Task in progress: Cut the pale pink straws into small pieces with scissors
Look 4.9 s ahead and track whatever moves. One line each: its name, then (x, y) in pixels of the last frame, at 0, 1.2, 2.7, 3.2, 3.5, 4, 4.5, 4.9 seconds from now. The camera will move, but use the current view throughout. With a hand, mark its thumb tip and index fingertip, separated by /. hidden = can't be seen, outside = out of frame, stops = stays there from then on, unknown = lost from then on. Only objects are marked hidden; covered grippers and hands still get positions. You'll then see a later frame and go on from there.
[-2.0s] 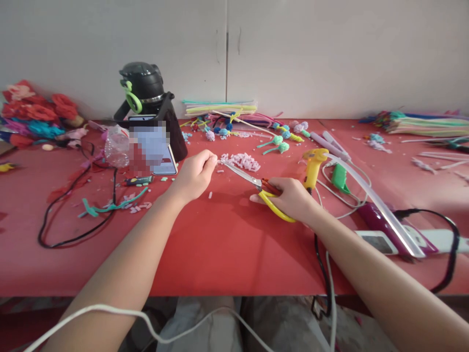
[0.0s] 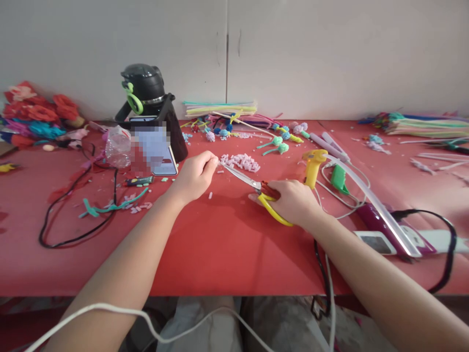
right hand: (254, 196)/(277, 200) (266, 196)/(273, 202) (256, 194)/(273, 201) (257, 195)/(274, 199) (259, 194)/(273, 200) (257, 194)/(275, 199) stops

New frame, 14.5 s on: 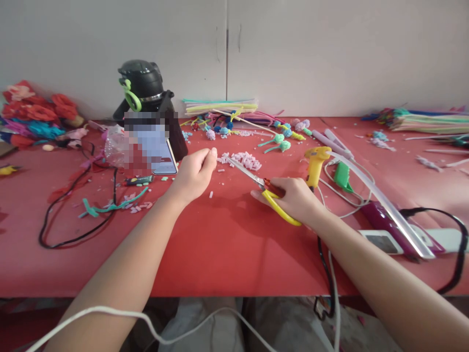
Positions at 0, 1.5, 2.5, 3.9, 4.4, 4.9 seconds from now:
yellow-handled scissors: (265, 186) (265, 186) (267, 184) (265, 184) (263, 183) (268, 175)
pale pink straw: (218, 158) (219, 160) (204, 165) hidden hidden hidden
left hand: (217, 150)/(207, 171) (218, 152)/(208, 171) (204, 159)/(194, 172) (216, 169)/(216, 169) (218, 168)/(218, 169) (239, 169)/(237, 173)
right hand: (254, 195)/(284, 197) (253, 195)/(284, 197) (254, 193)/(286, 195) (253, 192)/(284, 195) (251, 190)/(281, 194) (253, 183)/(277, 188)

